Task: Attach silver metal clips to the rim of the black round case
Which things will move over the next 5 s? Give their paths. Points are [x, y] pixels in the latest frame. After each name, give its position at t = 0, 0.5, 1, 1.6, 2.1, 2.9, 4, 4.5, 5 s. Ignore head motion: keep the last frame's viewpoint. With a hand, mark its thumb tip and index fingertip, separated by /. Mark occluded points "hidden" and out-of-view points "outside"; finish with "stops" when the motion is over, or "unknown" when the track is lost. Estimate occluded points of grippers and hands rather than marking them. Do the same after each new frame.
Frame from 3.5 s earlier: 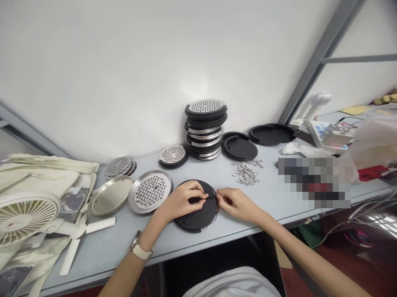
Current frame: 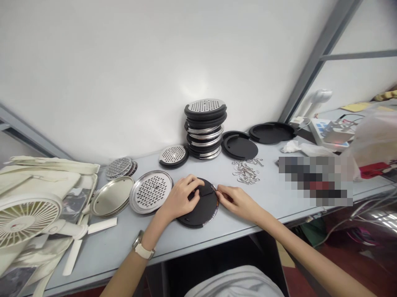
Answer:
left hand: [197, 191]/[205, 188] [204, 196]/[202, 193] [204, 196]/[202, 193] [204, 196]/[202, 194] [213, 214]/[204, 194] [212, 211]/[204, 193] [206, 197]/[205, 193] stops

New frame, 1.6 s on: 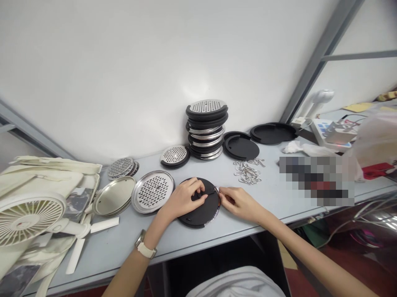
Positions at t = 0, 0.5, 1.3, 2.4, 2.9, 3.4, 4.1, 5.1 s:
left hand: [205, 196]/[204, 194] [214, 214]/[205, 194] [214, 211]/[205, 193] [207, 196]/[206, 193] [207, 196]/[206, 194] [207, 196]/[206, 194] [208, 196]/[212, 192] [207, 196]/[205, 194]
right hand: [220, 196]/[226, 205] [219, 194]/[225, 203] [219, 194]/[226, 203] [220, 192]/[222, 196] [220, 195]/[225, 199] stops

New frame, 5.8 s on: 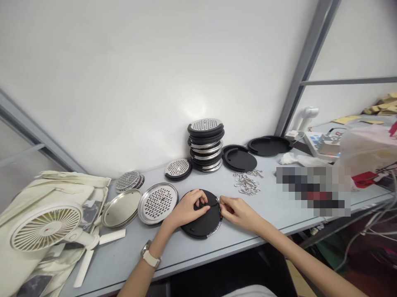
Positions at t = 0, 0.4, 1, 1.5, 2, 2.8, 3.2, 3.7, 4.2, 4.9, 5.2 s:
left hand: [209, 207]/[207, 205] [209, 207]/[207, 204] [209, 207]/[207, 204] [209, 207]/[208, 203] [211, 207]/[215, 199] [217, 205]/[218, 202] stops

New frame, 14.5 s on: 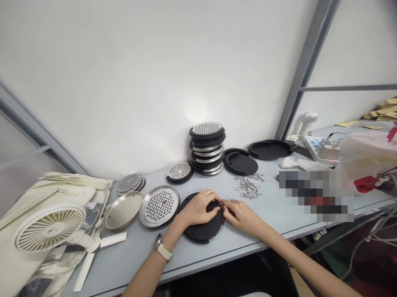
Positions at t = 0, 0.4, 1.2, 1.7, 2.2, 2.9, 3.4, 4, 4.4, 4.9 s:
right hand: [224, 208]/[224, 214] [224, 208]/[223, 214] [224, 207]/[226, 215] [224, 205]/[226, 211] [223, 205]/[221, 208] [223, 206]/[218, 208] stops

